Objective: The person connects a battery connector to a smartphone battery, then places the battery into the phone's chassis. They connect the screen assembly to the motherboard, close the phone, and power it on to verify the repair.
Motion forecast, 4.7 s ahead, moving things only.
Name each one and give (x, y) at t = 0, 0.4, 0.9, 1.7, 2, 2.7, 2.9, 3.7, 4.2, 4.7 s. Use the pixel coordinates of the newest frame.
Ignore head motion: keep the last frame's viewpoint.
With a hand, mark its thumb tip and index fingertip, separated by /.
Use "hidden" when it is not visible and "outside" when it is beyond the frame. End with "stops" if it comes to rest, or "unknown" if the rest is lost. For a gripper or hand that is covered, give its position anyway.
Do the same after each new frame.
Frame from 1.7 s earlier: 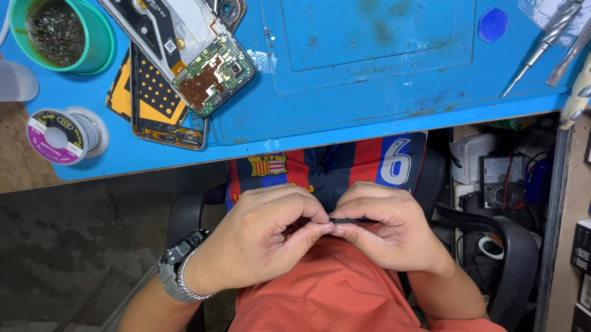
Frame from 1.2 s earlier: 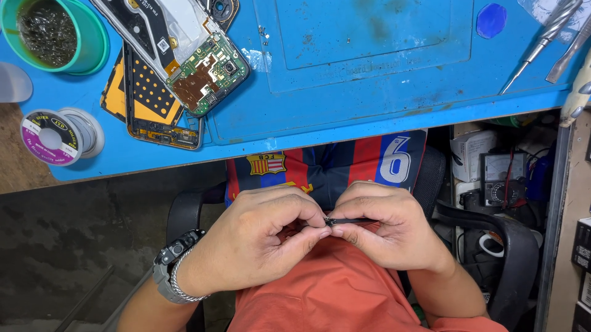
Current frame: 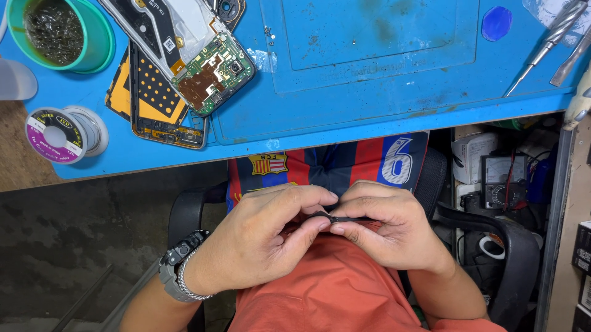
smartphone battery: (338, 219) (334, 219) (328, 213) (324, 208) (332, 204) (333, 194) (330, 196) (316, 217) (321, 221) (325, 212)
left hand: (324, 222)/(332, 200) (321, 223)/(331, 193) (322, 220)/(334, 182) (325, 215)/(322, 178) (333, 215)/(331, 201) (332, 196)/(331, 190) (328, 196)/(325, 192) (324, 217)/(315, 216) (327, 226)/(330, 207) (326, 214)/(322, 210)
right hand: (333, 228)/(328, 218) (335, 227)/(333, 219) (329, 213)/(332, 216) (341, 212)/(344, 211) (354, 208)/(356, 205) (346, 201)/(351, 196) (339, 206)/(344, 196) (340, 213)/(336, 211) (343, 225)/(341, 219) (340, 220)/(347, 216)

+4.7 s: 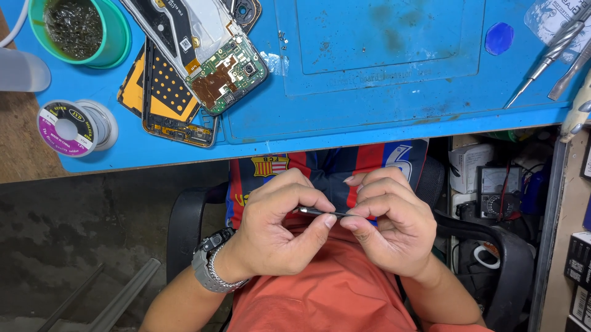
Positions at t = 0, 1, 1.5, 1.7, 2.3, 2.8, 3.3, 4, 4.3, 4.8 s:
smartphone battery: (331, 213) (332, 235) (334, 233) (334, 229) (335, 231) (333, 231) (333, 229) (334, 242) (334, 244) (331, 238)
left hand: (332, 214)/(328, 210) (314, 216)/(308, 222) (321, 216)/(316, 222) (314, 215)/(313, 221) (315, 213)/(321, 221) (310, 218)/(305, 226) (318, 211)/(323, 213) (326, 235)/(327, 232) (324, 235)/(331, 234) (310, 233)/(312, 236)
right hand: (345, 221)/(352, 218) (333, 229)/(331, 227) (335, 229)/(331, 227) (337, 224)/(335, 223) (341, 227)/(340, 226) (334, 229)/(331, 224) (336, 225)/(336, 228) (336, 240)/(335, 239) (337, 241)/(335, 242) (329, 240)/(329, 237)

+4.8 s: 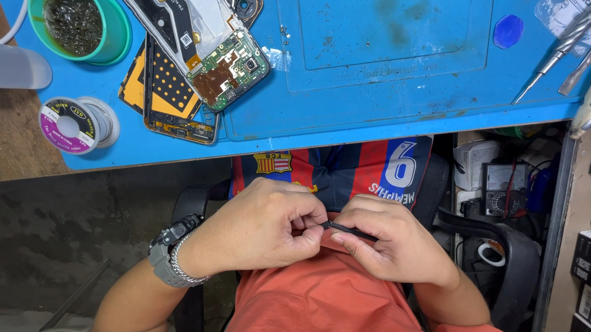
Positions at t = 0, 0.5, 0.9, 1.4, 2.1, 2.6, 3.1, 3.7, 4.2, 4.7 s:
smartphone battery: (334, 235) (332, 233) (339, 224) (335, 231) (340, 222) (337, 232) (337, 238) (331, 235) (331, 232) (334, 228)
left hand: (314, 230)/(315, 233) (312, 231)/(303, 231) (310, 213)/(320, 204) (315, 214)/(313, 218) (329, 207)/(311, 222) (324, 216)/(328, 223) (320, 233)/(323, 231) (319, 224)/(316, 230) (313, 226)/(306, 227) (321, 216)/(328, 218)
right hand: (333, 237)/(333, 234) (328, 235)/(328, 234) (343, 223)/(344, 220) (336, 227)/(325, 210) (335, 220)/(323, 201) (337, 231)/(326, 216) (335, 239)/(328, 231) (335, 234)/(324, 223) (331, 231)/(325, 223) (334, 228)/(329, 218)

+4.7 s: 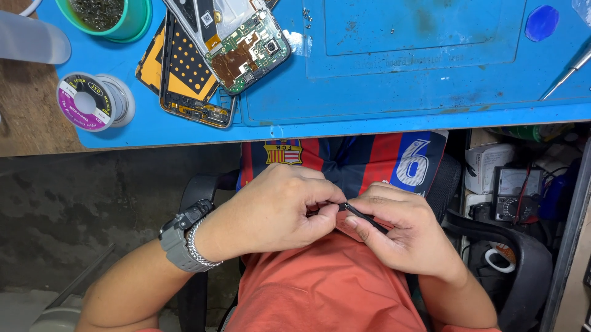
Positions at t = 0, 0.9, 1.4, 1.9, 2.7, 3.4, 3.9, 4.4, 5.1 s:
smartphone battery: (345, 219) (351, 214) (354, 215) (351, 215) (363, 212) (329, 209) (323, 204) (323, 210) (315, 210)
left hand: (333, 207)/(340, 209) (340, 206)/(330, 215) (335, 208)/(338, 209) (331, 207)/(322, 213) (363, 217)/(367, 208) (324, 211)/(324, 214) (128, 148)/(133, 150) (141, 126)/(143, 118) (143, 139)/(143, 139)
right hand: (346, 220)/(341, 210) (348, 215)/(340, 212) (356, 217)/(349, 209) (340, 218)/(339, 201) (377, 217)/(375, 207) (347, 211)/(344, 197) (324, 204)/(322, 196) (326, 210)/(324, 202) (318, 210)/(315, 202)

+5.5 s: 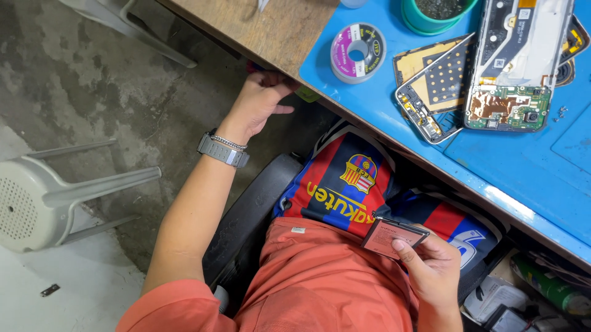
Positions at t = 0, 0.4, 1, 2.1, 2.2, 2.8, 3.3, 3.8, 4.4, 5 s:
smartphone battery: (393, 239) (391, 241) (392, 245) (393, 238) (387, 237) (408, 251) (406, 248) (397, 245) (371, 257) (373, 267)
left hand: (299, 82)/(297, 82) (301, 85)/(295, 88) (295, 84)/(297, 81) (328, 192)/(333, 174) (363, 248)/(376, 202) (401, 255)/(425, 227) (398, 249)/(426, 222) (390, 249)/(407, 214) (377, 265)/(362, 254) (376, 268)/(363, 262)
right hand: (397, 242)/(395, 234) (392, 243)/(390, 234) (394, 247)/(391, 238) (397, 242)/(395, 242) (388, 244)/(392, 231) (416, 232)/(420, 223) (420, 227)/(414, 216) (430, 237)/(432, 236) (396, 275)/(390, 273) (387, 281)/(387, 283)

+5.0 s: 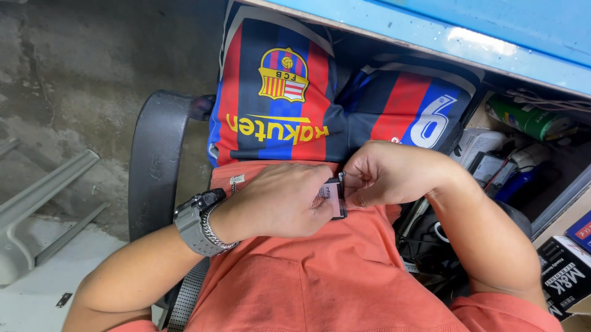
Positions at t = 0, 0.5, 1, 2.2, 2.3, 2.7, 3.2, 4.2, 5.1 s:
smartphone battery: (330, 198) (332, 198) (334, 195) (331, 174) (329, 175) (329, 176) (326, 176) (331, 180) (332, 205)
left hand: (330, 204)/(316, 198) (333, 202)/(319, 199) (337, 200)/(319, 198) (337, 186)/(322, 173) (336, 191)/(324, 171) (335, 191)/(323, 177) (327, 185)/(318, 173) (333, 189)/(322, 169) (343, 217)/(328, 199)
right hand: (351, 205)/(352, 208) (353, 202)/(351, 205) (352, 202)/(351, 204) (353, 189)/(353, 192) (351, 192)/(353, 194) (351, 198)/(350, 197) (336, 203)/(349, 173) (340, 207)/(359, 180) (353, 218)/(355, 205)

